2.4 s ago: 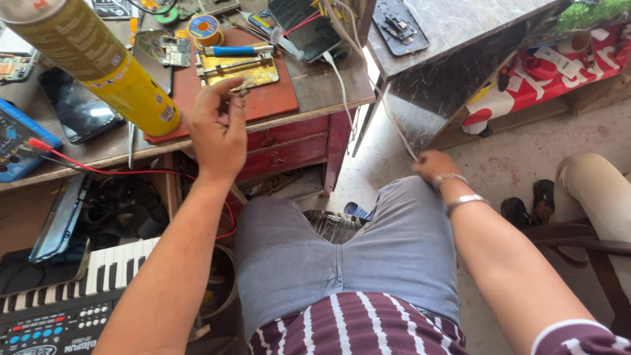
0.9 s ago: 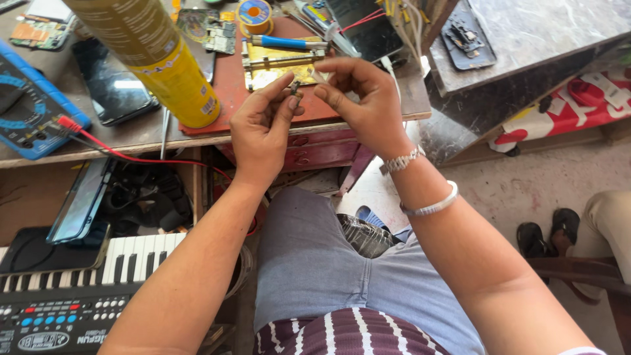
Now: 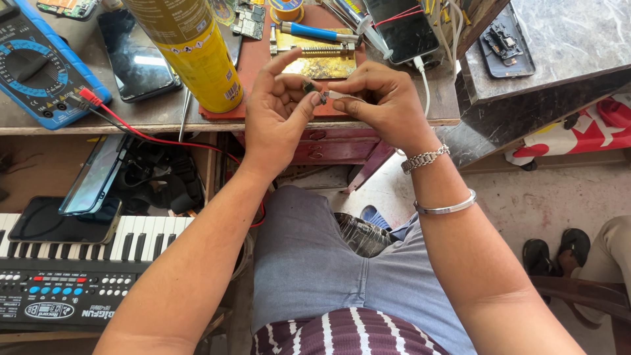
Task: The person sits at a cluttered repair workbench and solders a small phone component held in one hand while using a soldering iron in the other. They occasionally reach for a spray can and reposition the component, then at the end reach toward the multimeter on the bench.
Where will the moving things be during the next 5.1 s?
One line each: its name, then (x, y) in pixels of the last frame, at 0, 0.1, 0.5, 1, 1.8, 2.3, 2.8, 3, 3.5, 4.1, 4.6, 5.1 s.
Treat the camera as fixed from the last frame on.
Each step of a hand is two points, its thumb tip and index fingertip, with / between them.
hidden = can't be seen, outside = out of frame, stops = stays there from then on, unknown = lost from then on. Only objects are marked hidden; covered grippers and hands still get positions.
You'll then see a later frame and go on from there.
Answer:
small green circuit board: (314, 90) (312, 88) (312, 87) (317, 82) (313, 83) (311, 86) (315, 90) (317, 87) (320, 78) (319, 78) (314, 71) (312, 69)
white charging cable: (338, 96) (338, 96) (337, 95) (333, 101) (330, 97) (327, 100) (328, 103) (329, 100) (334, 91) (332, 91) (328, 85) (327, 83)
left hand: (317, 97)/(297, 49) (314, 96)/(285, 42) (314, 92)/(282, 37) (315, 95)/(284, 47) (312, 97)/(289, 65) (310, 97)/(288, 79) (313, 102)/(294, 89) (316, 98)/(295, 82) (317, 91)/(296, 67) (314, 91)/(302, 73) (310, 88)/(303, 77) (297, 89)/(290, 75)
right hand: (339, 103)/(334, 87) (337, 106)/(331, 87) (338, 104)/(332, 88) (334, 111)/(331, 94) (331, 105)/(329, 96) (329, 108)/(324, 97) (331, 112)/(331, 102) (330, 107)/(331, 101) (335, 98)/(333, 86) (334, 99)/(332, 87) (327, 89)/(333, 78) (320, 101)/(327, 74)

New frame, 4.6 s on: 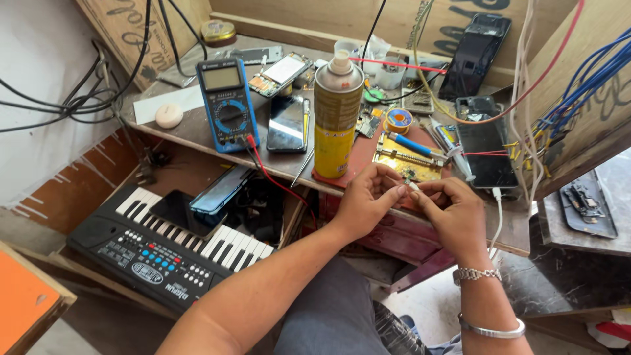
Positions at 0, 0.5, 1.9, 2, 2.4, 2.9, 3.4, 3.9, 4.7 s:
white charging cable: (416, 191) (415, 190) (409, 184) (409, 183) (410, 183) (411, 185) (411, 184) (411, 183) (408, 180)
left hand: (401, 189)/(398, 180) (391, 187)/(388, 175) (226, 114)/(239, 101) (225, 113)/(238, 103) (224, 117)/(239, 108) (234, 113)/(246, 108) (236, 123)/(244, 122) (236, 136)/(240, 133) (219, 99)/(232, 96)
right hand: (414, 194)/(421, 188) (406, 202)/(418, 183) (406, 188)/(414, 178) (407, 188)/(414, 179) (408, 189)/(416, 180) (409, 190)/(417, 180) (409, 190)/(416, 181) (409, 187)/(417, 179) (407, 182)/(413, 177)

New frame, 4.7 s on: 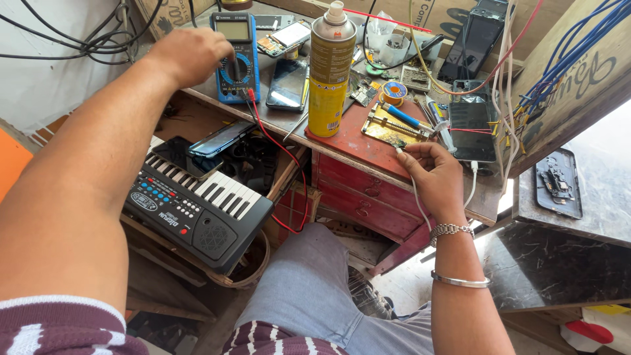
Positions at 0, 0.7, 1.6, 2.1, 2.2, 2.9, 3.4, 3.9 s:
left hand: (229, 51)/(242, 52) (241, 67)/(250, 70) (250, 76)/(243, 63) (254, 75)/(242, 60) (254, 75)/(242, 62) (253, 74)/(241, 61) (229, 76)/(231, 60) (227, 70)/(239, 64)

